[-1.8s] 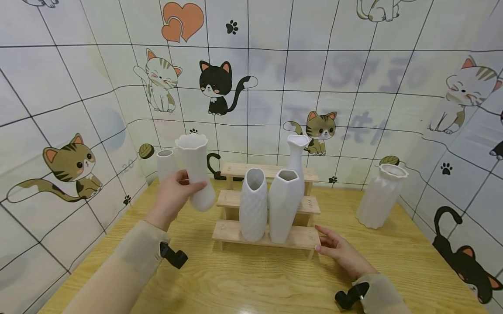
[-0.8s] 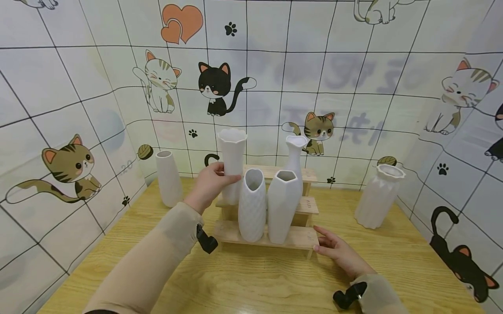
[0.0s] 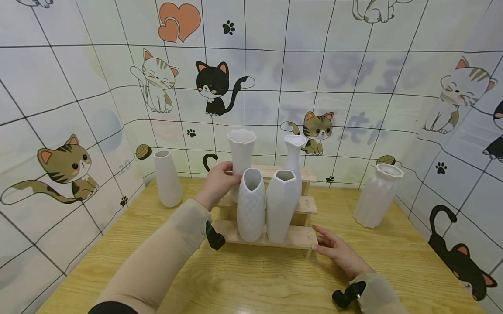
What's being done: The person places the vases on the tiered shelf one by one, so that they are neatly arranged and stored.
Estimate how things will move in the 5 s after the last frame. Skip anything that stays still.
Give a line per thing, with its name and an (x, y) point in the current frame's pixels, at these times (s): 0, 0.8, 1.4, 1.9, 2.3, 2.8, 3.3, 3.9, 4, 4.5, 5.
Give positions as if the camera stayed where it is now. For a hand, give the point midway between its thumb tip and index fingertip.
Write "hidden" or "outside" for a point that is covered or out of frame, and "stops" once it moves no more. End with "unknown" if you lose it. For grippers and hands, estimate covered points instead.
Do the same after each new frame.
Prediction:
white tapered vase with plain round mouth: (167, 179) (167, 179) (167, 179) (167, 179) (167, 179) (167, 176) (168, 174) (169, 175) (169, 175) (173, 168) (176, 165)
left hand: (246, 172) (247, 172) (237, 171) (202, 176) (175, 177) (165, 176) (168, 173) (170, 175) (170, 175) (176, 169) (179, 163)

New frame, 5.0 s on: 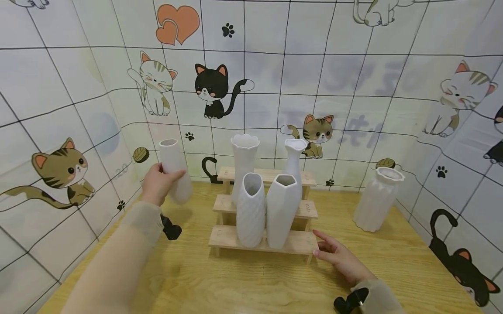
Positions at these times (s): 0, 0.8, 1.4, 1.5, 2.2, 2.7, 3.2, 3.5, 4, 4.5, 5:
white tapered vase with plain round mouth: (175, 171) (183, 161) (192, 155) (194, 153) (205, 143) (213, 140) (221, 139) (225, 139) (230, 138) (234, 134) (237, 133)
left hand: (178, 167) (187, 157) (196, 151) (198, 149) (209, 139) (217, 137) (226, 136) (230, 135) (234, 135) (237, 135) (240, 134)

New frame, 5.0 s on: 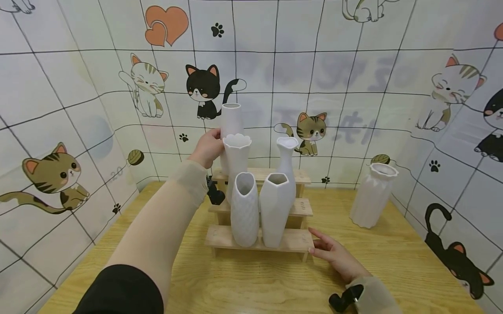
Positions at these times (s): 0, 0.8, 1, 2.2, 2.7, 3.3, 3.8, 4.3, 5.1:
left hand: (232, 134) (229, 143) (225, 149) (203, 198) (207, 216) (213, 227) (214, 231) stops

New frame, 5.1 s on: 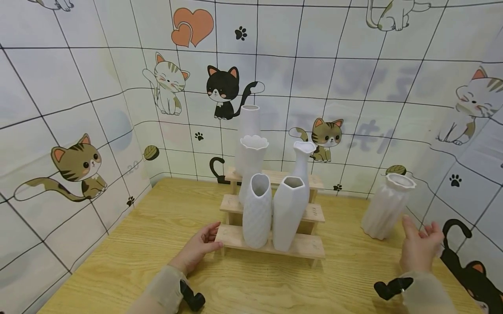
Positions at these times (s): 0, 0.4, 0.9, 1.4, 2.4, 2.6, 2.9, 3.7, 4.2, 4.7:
wide white ribbed vase: (387, 207) (387, 207) (387, 207) (387, 207) (388, 208) (387, 208) (386, 208) (379, 188) (375, 175) (366, 164)
right hand: (427, 220) (414, 208) (397, 200) (395, 199) (395, 202) (393, 202) (392, 202) (385, 184) (379, 171) (373, 157)

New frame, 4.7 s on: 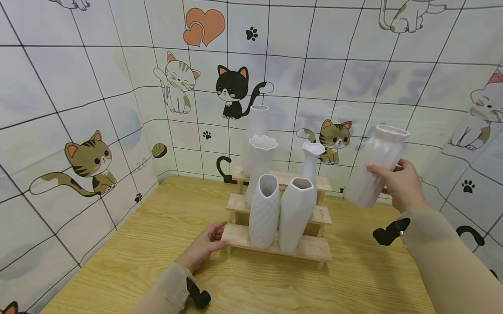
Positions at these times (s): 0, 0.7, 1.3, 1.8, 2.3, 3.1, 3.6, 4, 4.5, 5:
wide white ribbed vase: (376, 167) (365, 154) (353, 150) (340, 146) (330, 146) (323, 146) stops
right hand: (383, 160) (370, 147) (359, 142) (344, 139) (335, 140) (330, 139) (329, 140) (328, 142) (327, 143) (329, 147)

